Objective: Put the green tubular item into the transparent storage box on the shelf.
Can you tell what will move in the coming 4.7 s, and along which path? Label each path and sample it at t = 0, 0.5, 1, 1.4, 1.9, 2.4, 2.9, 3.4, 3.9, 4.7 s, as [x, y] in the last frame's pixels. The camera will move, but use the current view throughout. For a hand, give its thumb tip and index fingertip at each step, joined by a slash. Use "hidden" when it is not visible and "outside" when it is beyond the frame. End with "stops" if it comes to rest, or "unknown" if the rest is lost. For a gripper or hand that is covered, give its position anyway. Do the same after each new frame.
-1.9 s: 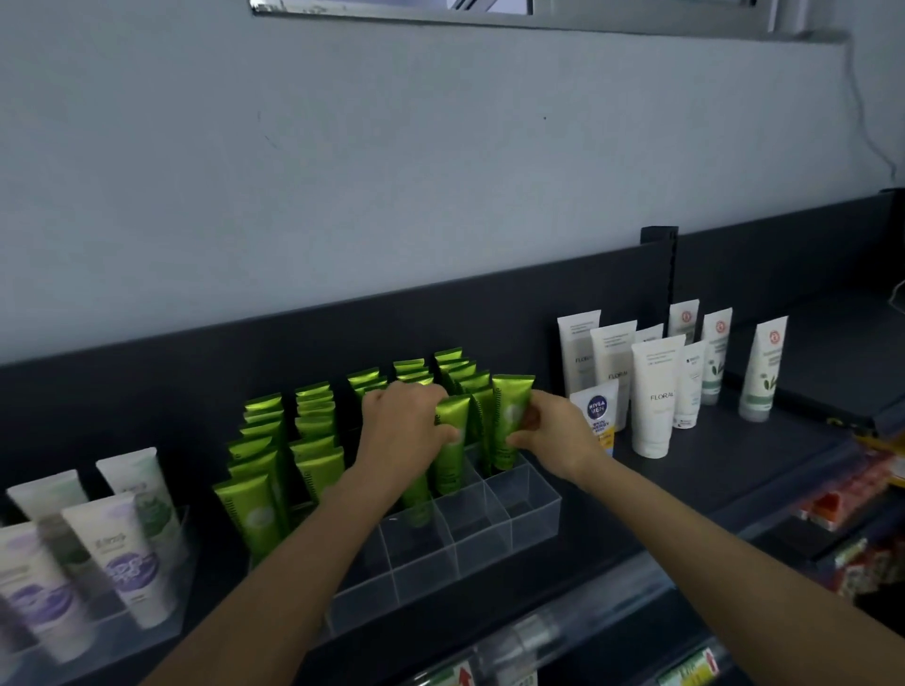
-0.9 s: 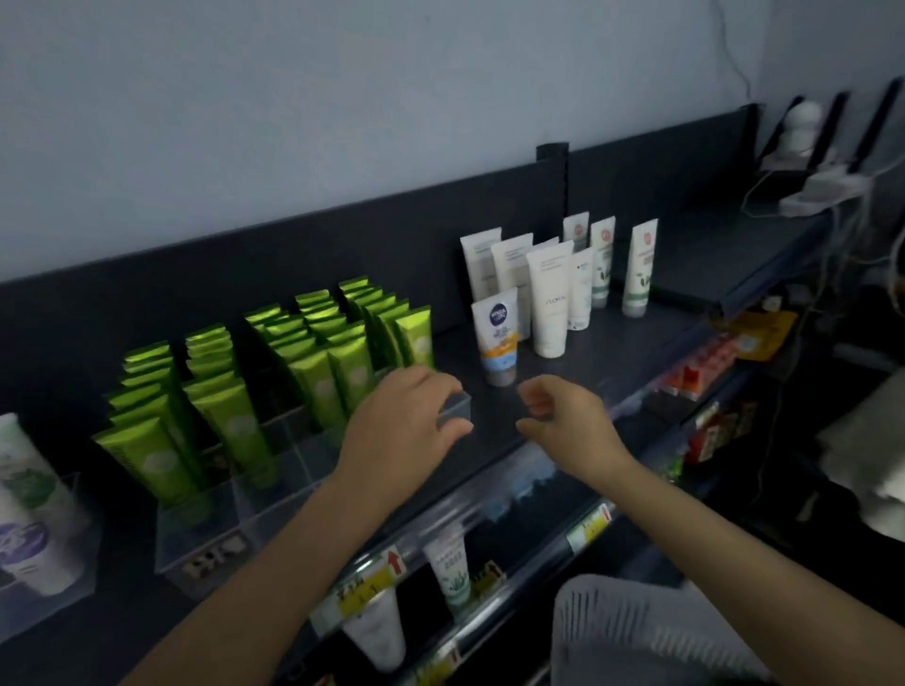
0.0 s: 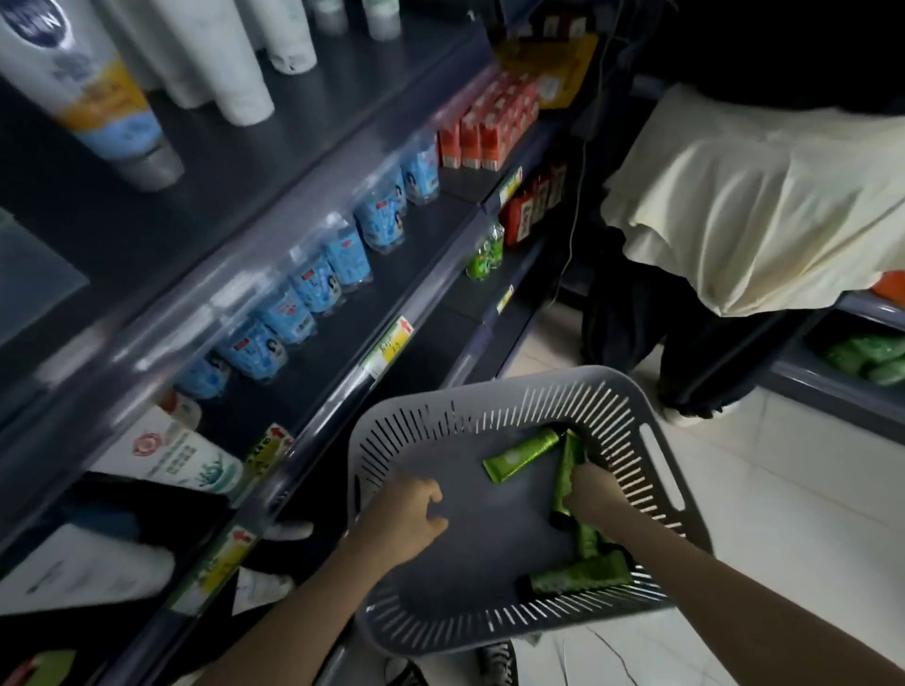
green tube with black cap: [520, 455] [520, 455] [530, 455] [495, 452] [418, 426] [123, 277] outside outside outside outside
green tube with black cap: [566, 478] [567, 467] [560, 480] [532, 491] [474, 441] [232, 241] outside outside outside outside
left hand: [449, 513]/[441, 489] [469, 489]/[469, 476] [503, 481]/[496, 459] [477, 462]/[473, 459] [408, 399]/[410, 406] outside/[33, 182] unknown
right hand: [571, 489]/[576, 485] [565, 481]/[560, 480] [556, 492]/[559, 488] [536, 504]/[543, 502] [474, 462]/[489, 455] [234, 300]/[285, 288] outside outside outside [401, 340]/[406, 291]

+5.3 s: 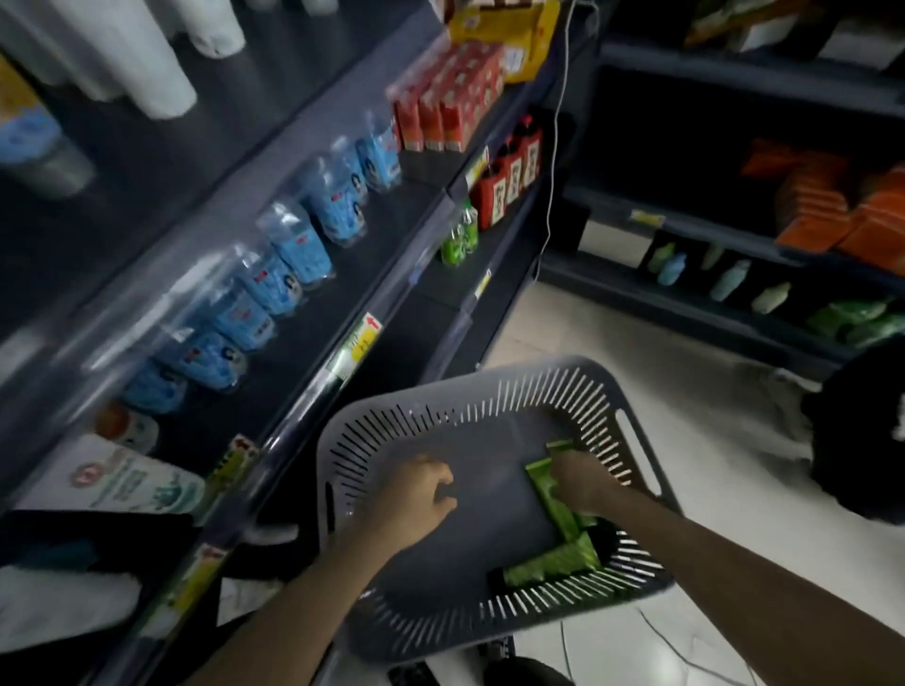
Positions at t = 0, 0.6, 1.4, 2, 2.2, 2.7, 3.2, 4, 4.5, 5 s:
green tube with black cap: [549, 564] [549, 564] [553, 550] [439, 482] [384, 445] outside hidden outside stops
green tube with black cap: [553, 499] [518, 508] [541, 464] [496, 431] [455, 395] [72, 267] hidden hidden hidden outside
left hand: [457, 489]/[453, 468] [480, 541]/[475, 534] [528, 543]/[540, 533] [456, 481]/[446, 484] [411, 433]/[406, 437] outside unknown
right hand: [554, 478]/[557, 472] [532, 498]/[532, 494] [539, 452]/[548, 455] [495, 418]/[502, 418] [451, 380]/[459, 376] [38, 223]/[64, 211] unknown

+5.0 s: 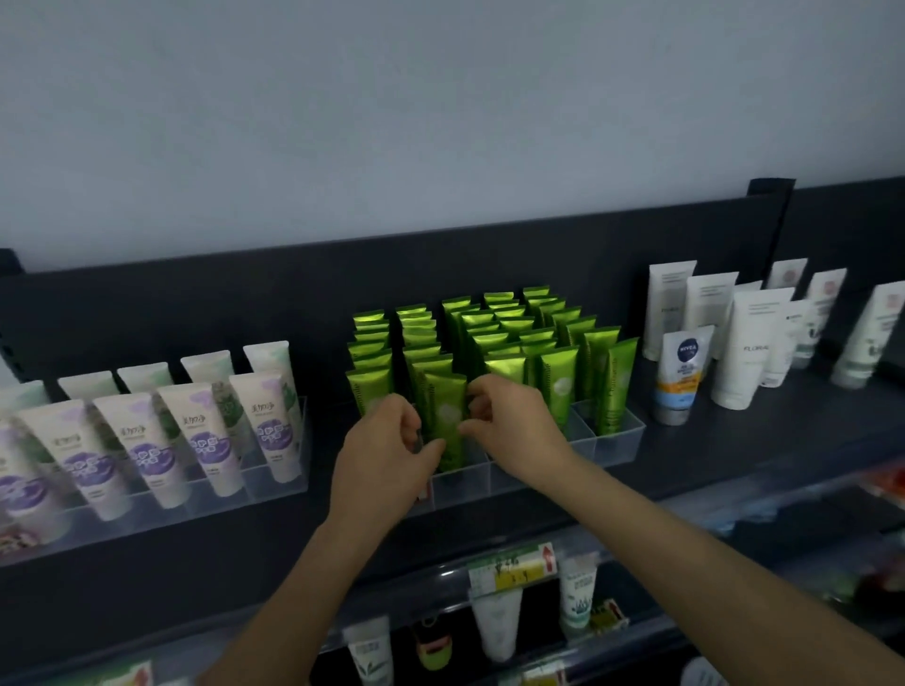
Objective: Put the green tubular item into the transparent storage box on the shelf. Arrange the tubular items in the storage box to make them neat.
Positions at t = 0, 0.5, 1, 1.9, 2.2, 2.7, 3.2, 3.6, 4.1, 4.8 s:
green tube with black cap: outside outside outside outside outside [825, 591] [551, 399] [396, 414] [383, 434] [382, 438]
left hand: [439, 442]/[420, 432] [658, 572]/[653, 542] outside outside outside [698, 628]/[695, 597] [558, 463]/[553, 437] [404, 455]/[394, 439] [340, 399]/[348, 396] [348, 310]/[354, 303]
right hand: [458, 420]/[466, 394] [668, 566]/[668, 543] outside outside outside [795, 584]/[834, 577] [522, 421]/[565, 393] [387, 376]/[384, 360] [379, 398]/[377, 380] [426, 299]/[417, 292]

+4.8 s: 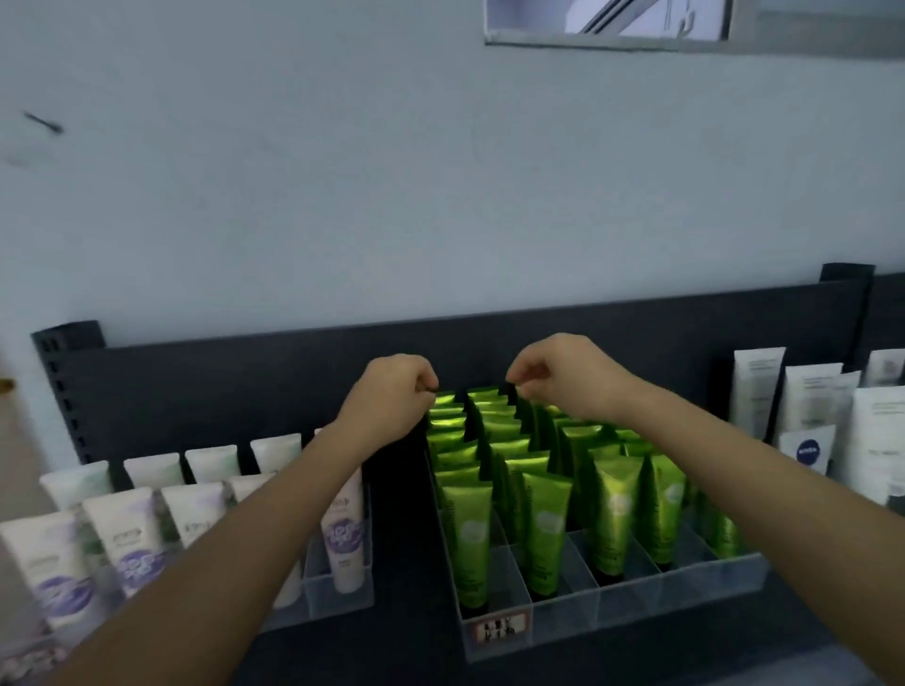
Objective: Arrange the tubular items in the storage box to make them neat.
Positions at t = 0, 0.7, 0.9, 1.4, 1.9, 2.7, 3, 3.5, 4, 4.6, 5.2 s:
left hand: [430, 393]/[435, 385] [434, 407]/[433, 405] [430, 401]/[430, 408] [451, 410]/[446, 407] [450, 412]/[448, 413] [457, 429]/[454, 420] [462, 411]/[457, 408] [470, 445]/[468, 440] [477, 444]/[468, 442] [473, 468]/[470, 457] [482, 484]/[475, 472]
right hand: [519, 386]/[507, 377] [500, 391]/[493, 399] [499, 389]/[489, 396] [502, 402]/[503, 399] [507, 409]/[510, 409] [509, 420]/[511, 418] [510, 410]/[507, 403] [520, 438]/[526, 435] [525, 435]/[527, 430] [530, 453]/[533, 450] [535, 458]/[543, 454]

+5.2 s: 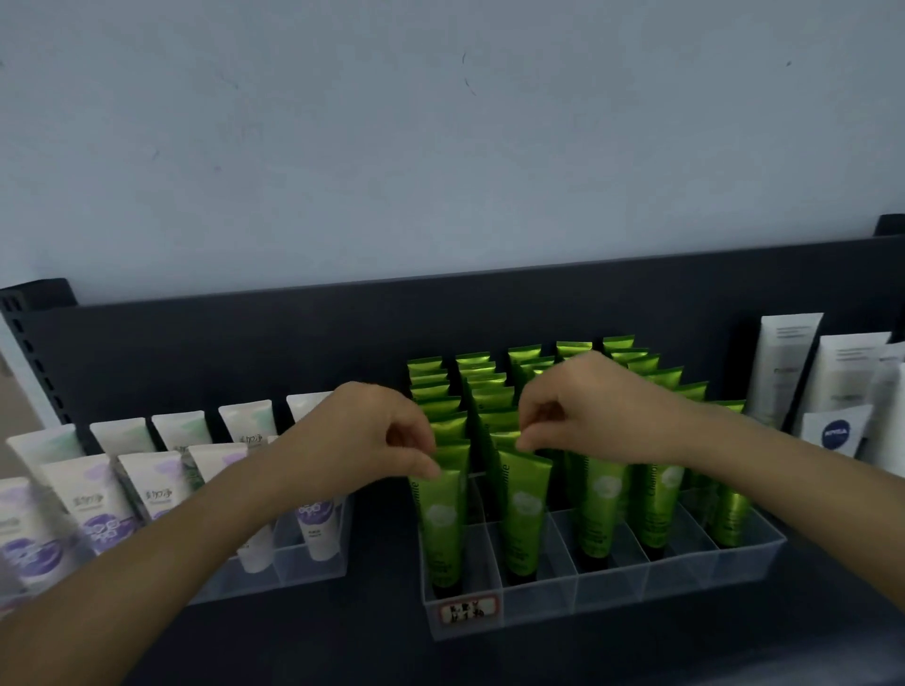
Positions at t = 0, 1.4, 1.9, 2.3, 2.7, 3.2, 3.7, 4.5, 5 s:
green tube with black cap: [441, 526] [460, 519] [451, 521] stops
left hand: [446, 466]/[442, 451] [454, 437]/[438, 437] [447, 471]/[444, 459] [450, 467]/[437, 456] [441, 412]/[438, 392] [438, 420]/[434, 415] [433, 383]/[429, 381] [433, 377]/[423, 371] [529, 343]/[529, 340]
right hand: [508, 439]/[519, 434] [493, 446]/[496, 438] [523, 465]/[520, 449] [515, 447]/[519, 439] [511, 405]/[510, 401] [510, 410]/[510, 405] [510, 407]/[509, 397] [567, 352]/[553, 345] [599, 336]/[591, 335]

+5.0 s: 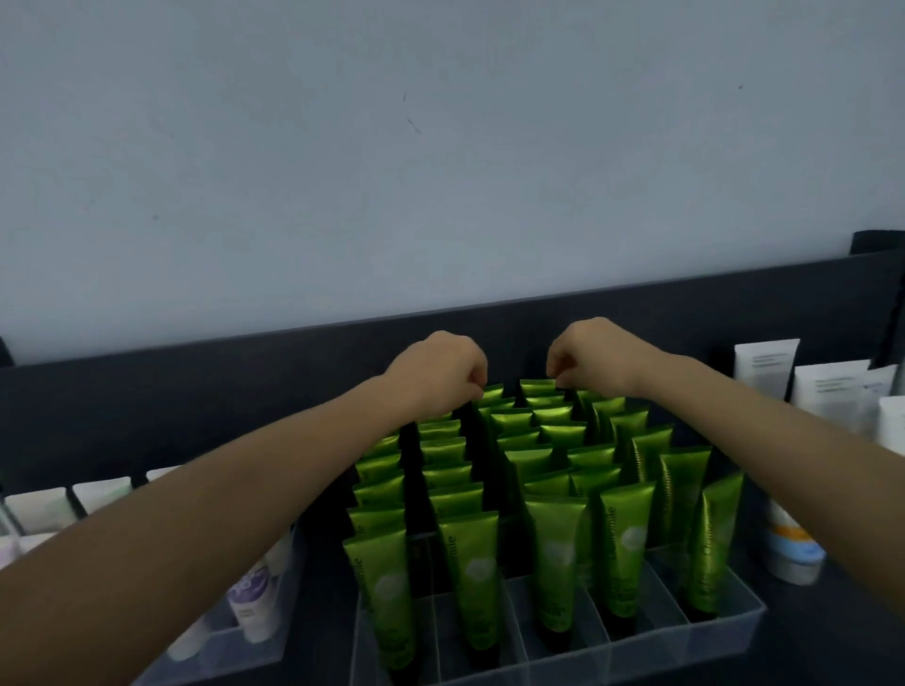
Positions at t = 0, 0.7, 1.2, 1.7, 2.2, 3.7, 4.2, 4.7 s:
left hand: [482, 388]/[482, 384] [495, 401]/[495, 409] [521, 409]/[511, 409] [497, 419]/[501, 426] [522, 420]/[511, 418] [558, 477]/[545, 472] [526, 463]/[522, 471] [516, 472]/[512, 474]
right hand: [557, 377]/[551, 374] [562, 411]/[556, 402] [567, 402]/[565, 395] [578, 420]/[582, 422] [578, 411]/[574, 402] [600, 465]/[595, 455] [608, 463]/[605, 459] [618, 464]/[611, 459]

